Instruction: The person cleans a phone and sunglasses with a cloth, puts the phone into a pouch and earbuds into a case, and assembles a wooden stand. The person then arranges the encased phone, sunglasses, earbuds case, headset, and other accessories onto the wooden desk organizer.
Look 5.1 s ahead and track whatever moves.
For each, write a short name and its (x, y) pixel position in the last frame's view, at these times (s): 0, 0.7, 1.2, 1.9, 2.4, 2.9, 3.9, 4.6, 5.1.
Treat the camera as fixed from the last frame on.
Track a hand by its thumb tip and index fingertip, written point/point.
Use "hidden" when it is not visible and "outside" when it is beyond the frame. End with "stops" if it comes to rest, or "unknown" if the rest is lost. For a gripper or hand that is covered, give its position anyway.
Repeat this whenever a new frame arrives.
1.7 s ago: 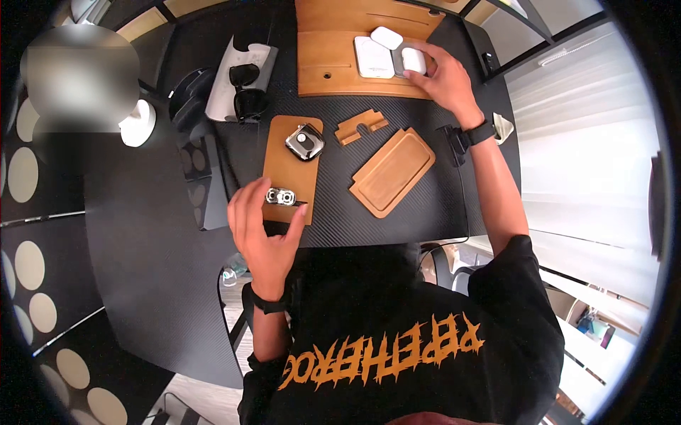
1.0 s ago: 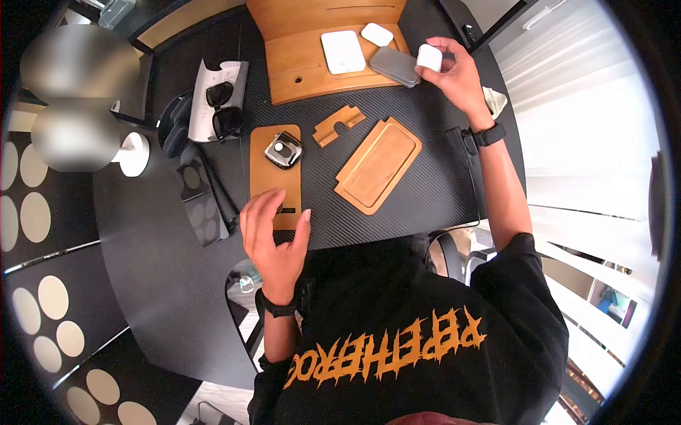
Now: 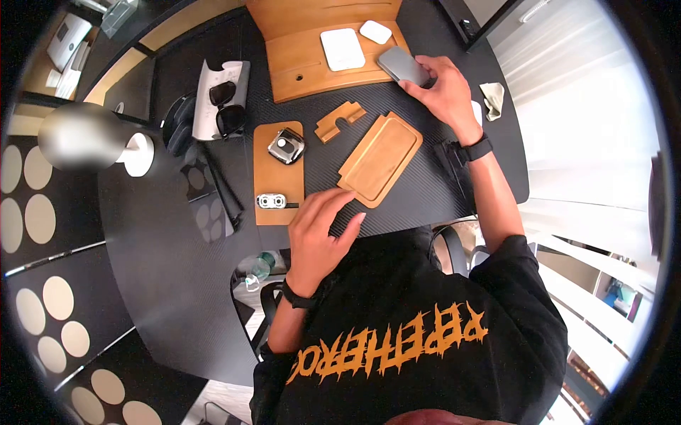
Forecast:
metal tin base: (402, 69) (363, 186) (402, 150) (398, 129) stops
silver tin lid: (402, 65) (356, 189) (342, 170) (370, 177) (380, 180) stops
white earbuds charging case: (376, 32) (376, 32) (376, 32) (376, 32) (375, 32) (358, 123) (382, 219) (363, 227) (337, 199)
white earbud: hidden hidden hidden hidden hidden hidden (407, 230) (381, 223) (372, 161)
white earbud: hidden hidden hidden hidden hidden hidden hidden (380, 230) (377, 165)
left hand: (357, 215)/(349, 194) (369, 213)/(354, 180) (358, 191)/(332, 167) (376, 193)/(351, 162) (361, 200)/(343, 171) (344, 176)/(318, 144) (374, 249)/(364, 223) (353, 249)/(349, 231) (337, 216)/(324, 203)
right hand: (403, 86)/(418, 60) (380, 219)/(370, 180) (417, 166)/(400, 152) (427, 142)/(423, 127) (377, 45)/(388, 20) (375, 136)/(355, 105) (400, 248)/(411, 232) (385, 235)/(375, 226) (386, 175)/(380, 166)

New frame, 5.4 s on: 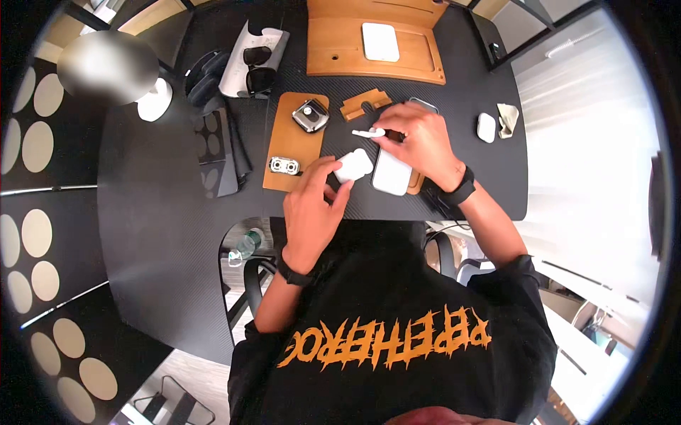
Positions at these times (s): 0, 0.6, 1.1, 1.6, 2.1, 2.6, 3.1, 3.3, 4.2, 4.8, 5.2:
metal tin base: (424, 106) (424, 106) (424, 106) (424, 106) (424, 106) (424, 106) (424, 106) (424, 120) (470, 92) stops
silver tin lid: (392, 172) (392, 172) (392, 172) (392, 172) (392, 172) (392, 172) (392, 172) (392, 172) (392, 172) (480, 141) (497, 162)
white power bank: (380, 41) (380, 40) (430, 46) (458, 163) (455, 158) stops
right hand: (381, 139)/(380, 128) (379, 63)/(378, 18) (428, 72)/(426, 18) (456, 188)/(462, 137) (482, 150)/(492, 124) (486, 142)/(496, 118) (453, 141)/(466, 94) (428, 151)/(429, 93) (401, 199)/(394, 140) (477, 169)/(497, 121) (487, 177)/(508, 141)

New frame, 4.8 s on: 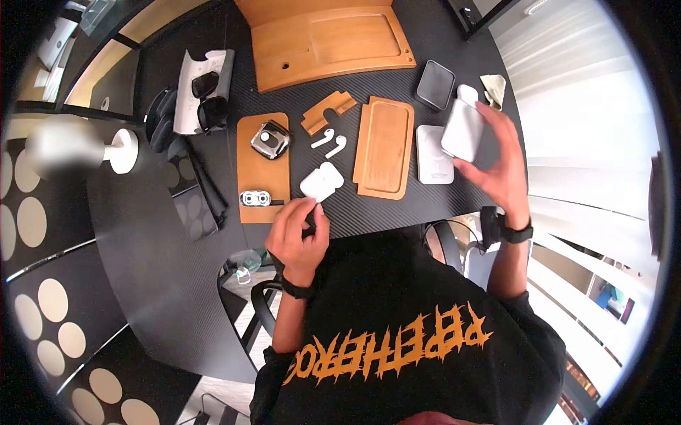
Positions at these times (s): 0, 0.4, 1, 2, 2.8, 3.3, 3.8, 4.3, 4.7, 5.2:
silver tin lid: (463, 131) (485, 149) (486, 144) stops
wooden tray shelf: (384, 148) (384, 148) (386, 152) (410, 44) (357, 10) (355, 6) stops
small notched wooden bracket: (328, 110) (328, 110) (328, 110) (328, 110) (328, 110) (328, 110) (328, 110) (328, 110) (328, 113) (312, 96)
left hand: (315, 206)/(310, 200) (318, 212)/(311, 204) (353, 230)/(359, 196) (284, 245)/(293, 204) (160, 284)/(149, 278) (128, 254)/(118, 246) (133, 238)/(129, 229) (142, 228)/(137, 220) (148, 221)/(146, 215) (149, 222)/(146, 216)
right hand: (464, 162)/(480, 104) (477, 167)/(496, 123) (399, 139)/(407, 100) (447, 51)/(432, 52) (385, 13)/(377, 19) (382, 9)/(377, 16) (381, 4)/(375, 10) (410, 31)/(382, 46) (352, 118)/(349, 102) (334, 104)/(336, 92)

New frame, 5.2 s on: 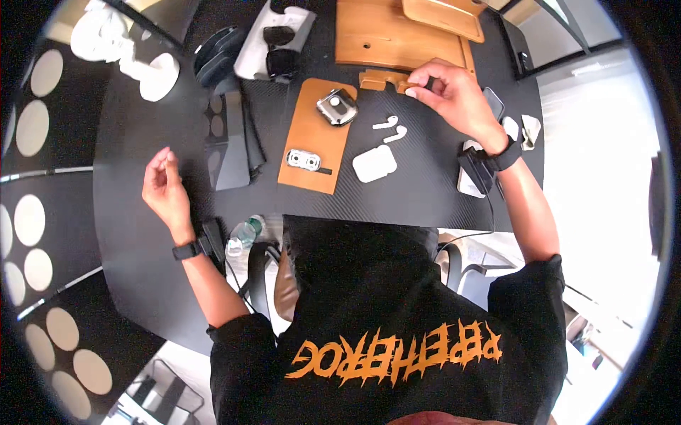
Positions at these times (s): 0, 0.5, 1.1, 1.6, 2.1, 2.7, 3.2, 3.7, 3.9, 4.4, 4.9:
small notched wooden bracket: (388, 81) (298, 149) (346, 101) (292, 191) (298, 170) (429, 117) (352, 134) (334, 132) (336, 132) (330, 139) (347, 92)
slotted wooden board: (317, 136) (317, 136) (317, 136) (317, 136) (317, 136) (317, 136) (317, 136) (317, 136) (317, 136) (331, 125) (353, 47)
black and silver square gadget: (336, 106) (326, 108) (393, 96) (420, 92) stops
small silver fidget toy: (303, 159) (303, 159) (303, 159) (303, 159) (374, 145) (445, 135) hidden hidden hidden (459, 132) (459, 132)
right hand: (410, 94)/(413, 85) (324, 147)/(322, 131) (368, 107)/(368, 94) (322, 190)/(319, 176) (324, 174)/(318, 165) (447, 133)/(447, 122) (380, 147)/(375, 137) (352, 139)/(356, 141) (355, 142)/(358, 143) (349, 153)/(354, 145) (371, 104)/(371, 92)

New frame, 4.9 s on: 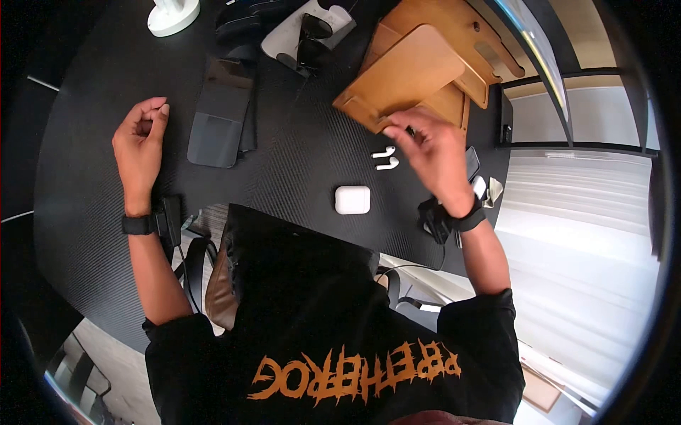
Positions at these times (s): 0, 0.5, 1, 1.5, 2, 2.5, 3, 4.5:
small notched wooden bracket: (368, 112) (397, 58) (396, 59) (402, 61) stops
slotted wooden board: (402, 76) (423, 30) (424, 30) (422, 36) stops
black sunglasses: (313, 41) (313, 41) (313, 41) (313, 41) (313, 41) (313, 41) (313, 34) (415, 167)
pale cleaning cloth: (493, 191) (493, 191) (493, 191) (493, 191) (493, 191) (493, 191) (493, 191) (442, 162)
left hand: (163, 107)/(162, 99) (163, 109)/(163, 102) (165, 109)/(164, 102) (166, 107)/(165, 100) (186, 109)/(182, 99) (339, 83)/(294, 33) (295, 54)/(278, 42) (379, 179)/(379, 153)
right hand: (391, 132)/(394, 121) (418, 73)/(421, 65) (417, 77)/(419, 70) (434, 94)/(448, 79) (451, 280)/(460, 267) (453, 298)/(462, 289) (495, 228)/(501, 220) (464, 171)/(469, 162)

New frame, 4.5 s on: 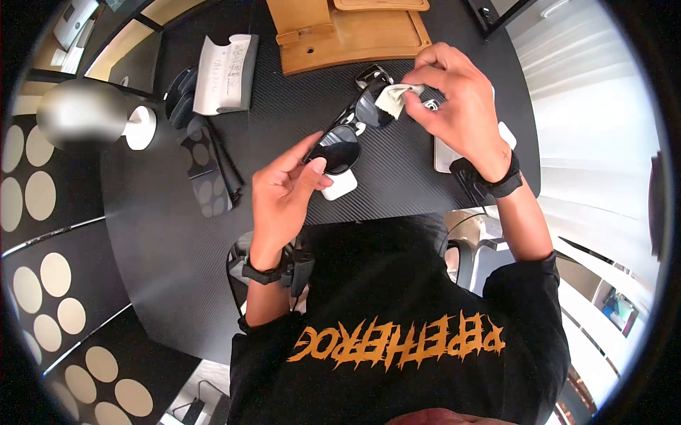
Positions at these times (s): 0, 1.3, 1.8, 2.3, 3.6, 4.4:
black sunglasses: (355, 126) (344, 94) (213, 76) (234, 67) hidden hidden
pale cleaning cloth: (396, 98) (519, 101) (508, 103) stops
gray sunglasses case: (226, 75) (226, 75) (226, 75) (226, 75) (222, 55) outside
left hand: (321, 161)/(317, 136) (299, 122)/(305, 105) (201, 104)/(197, 100) (219, 87)/(204, 81) (225, 76)/(202, 70) outside
right hand: (413, 96)/(411, 83) (534, 113)/(537, 107) (539, 126)/(544, 117) (551, 154)/(552, 149) (550, 169)/(551, 163) (545, 192)/(549, 185)

